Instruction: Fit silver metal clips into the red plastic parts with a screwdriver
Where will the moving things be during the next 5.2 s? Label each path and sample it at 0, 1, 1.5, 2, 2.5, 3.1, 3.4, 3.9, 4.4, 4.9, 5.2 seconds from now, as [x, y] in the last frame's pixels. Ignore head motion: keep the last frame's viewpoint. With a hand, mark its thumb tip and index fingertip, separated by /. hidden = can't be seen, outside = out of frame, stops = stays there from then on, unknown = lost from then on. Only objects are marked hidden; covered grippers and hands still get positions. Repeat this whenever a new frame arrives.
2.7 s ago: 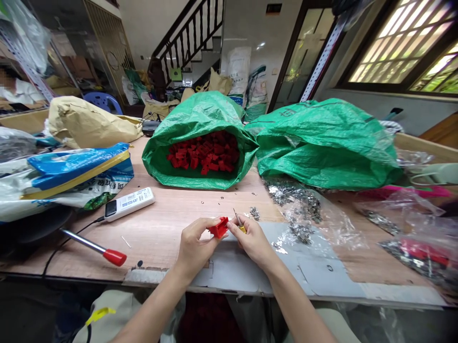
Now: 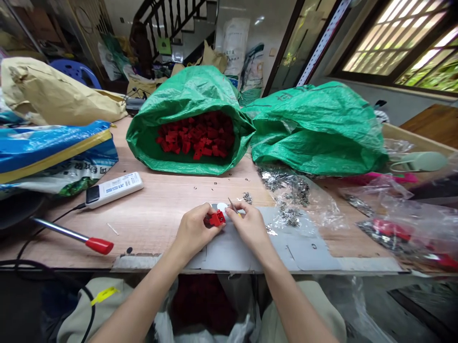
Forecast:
small yellow-handled screwdriver: [234, 208] [232, 209] [231, 214] [236, 218] [235, 224] [233, 224] [233, 223] [233, 222] [232, 223] [232, 220] [235, 221]
right hand: [227, 209]/[229, 212] [222, 211]/[225, 215] [224, 215]/[226, 222] [233, 222]/[231, 227] [233, 222]/[233, 226] [230, 223]/[233, 227] [229, 223]/[232, 228] [228, 222]/[232, 227] [228, 222]/[232, 227] [227, 222]/[231, 227] [232, 217]/[234, 220]

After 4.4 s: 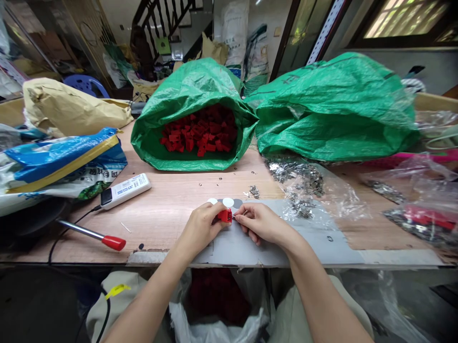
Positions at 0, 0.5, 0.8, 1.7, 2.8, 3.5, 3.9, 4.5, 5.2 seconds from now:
red plastic part: [225, 216] [226, 217] [223, 215] [207, 201] hidden hidden hidden hidden hidden
red plastic part: hidden hidden hidden hidden hidden [211, 164] [201, 206] [203, 200] [207, 203]
small yellow-handled screwdriver: [238, 217] [238, 215] [241, 216] hidden [235, 185] [240, 197] [243, 205] [257, 192] [251, 192]
left hand: [227, 221]/[227, 216] [227, 221]/[226, 218] [228, 220]/[222, 215] [207, 193]/[208, 207] unknown
right hand: [234, 217]/[239, 222] [233, 217]/[237, 221] [237, 212]/[240, 215] [221, 211]/[211, 200] [222, 181]/[224, 183] [215, 173]/[213, 176] [234, 204]/[230, 205] [252, 192]/[250, 194] [246, 193]/[245, 194]

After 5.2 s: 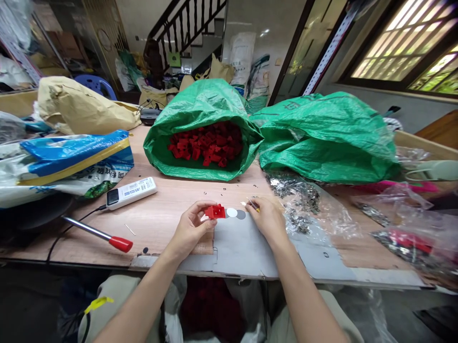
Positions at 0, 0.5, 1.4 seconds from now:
small yellow-handled screwdriver: [253, 205] [237, 216] [238, 216]
left hand: [218, 219]/[216, 205] [219, 221]/[219, 210] [221, 224]/[221, 212]
right hand: [249, 205]/[248, 206] [228, 213]/[226, 212] [227, 214]/[223, 215]

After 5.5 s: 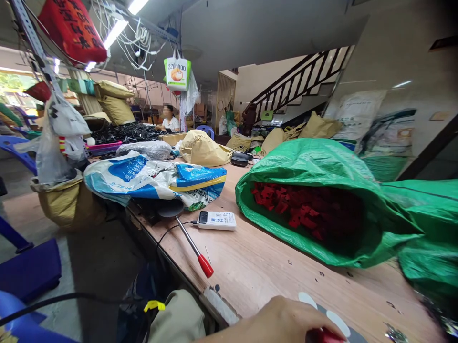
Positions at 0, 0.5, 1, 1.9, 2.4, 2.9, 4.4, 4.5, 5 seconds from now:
red plastic part: hidden outside [322, 339] outside outside outside outside stops

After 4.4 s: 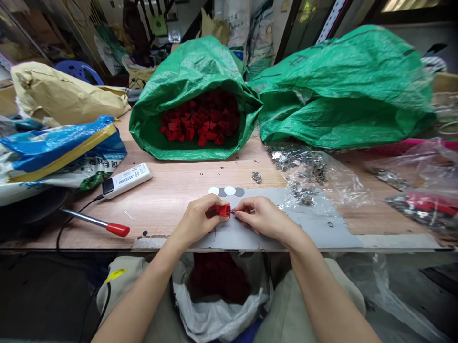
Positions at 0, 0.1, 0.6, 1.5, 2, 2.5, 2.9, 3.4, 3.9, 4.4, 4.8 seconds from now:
red plastic part: [223, 211] [223, 210] [224, 211] [212, 199] [208, 199] [210, 200] [210, 199] [211, 196] [210, 200] [229, 263] [201, 203]
small yellow-handled screwdriver: [237, 212] [237, 212] [239, 213] [225, 209] [224, 203] [227, 205] [228, 205] [225, 206] [234, 193] [241, 182] [216, 148]
left hand: [226, 216]/[225, 210] [226, 216]/[225, 209] [227, 216]/[226, 210] [206, 189]/[215, 196] [205, 192]/[209, 201] [207, 196]/[211, 201] [208, 196]/[212, 202] [204, 192]/[207, 203] [207, 190]/[209, 204] [240, 276]/[229, 263] [198, 195]/[207, 212]
right hand: [235, 213]/[235, 218] [234, 213]/[235, 218] [234, 213]/[236, 218] [225, 208]/[217, 191] [222, 202]/[219, 185] [227, 205]/[218, 191] [226, 205]/[219, 192] [225, 207]/[218, 189] [224, 210]/[212, 193] [235, 178]/[236, 170] [211, 143]/[215, 139]

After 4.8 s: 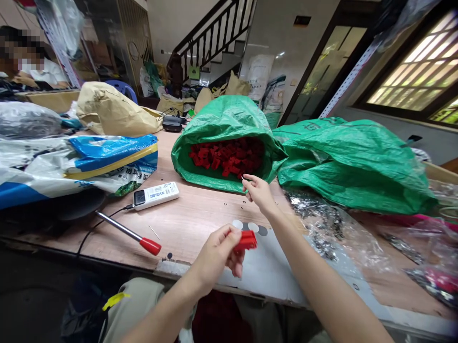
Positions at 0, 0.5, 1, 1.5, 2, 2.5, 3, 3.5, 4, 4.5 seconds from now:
red plastic part: [245, 240] [238, 233] hidden hidden hidden hidden hidden hidden hidden hidden
red plastic part: hidden hidden [238, 174] [231, 228] [241, 238] [242, 240] [243, 241] [244, 242] [244, 243] [234, 243]
small yellow-handled screwdriver: [244, 185] hidden hidden hidden [285, 221] [296, 220] [287, 218] [273, 224] [281, 222] [262, 229]
small bunch of silver metal clips: hidden hidden hidden hidden [276, 217] [272, 222] [273, 213] [266, 221] [273, 225] [250, 232]
left hand: [246, 232]/[248, 250] [233, 219]/[238, 237] [259, 260]/[245, 253] [241, 229]/[235, 219] [250, 241]/[243, 229] [252, 244]/[244, 232] [253, 245]/[244, 233] [254, 246]/[246, 234] [253, 248]/[246, 231] [253, 241]/[245, 242]
right hand: [243, 181]/[243, 176] [239, 177]/[241, 176] [238, 185]/[236, 181] [277, 228]/[268, 222] [277, 220]/[274, 217] [285, 218]/[283, 213] [279, 217]/[274, 214] [268, 225]/[264, 222] [278, 217]/[275, 223] [257, 228]/[255, 238]

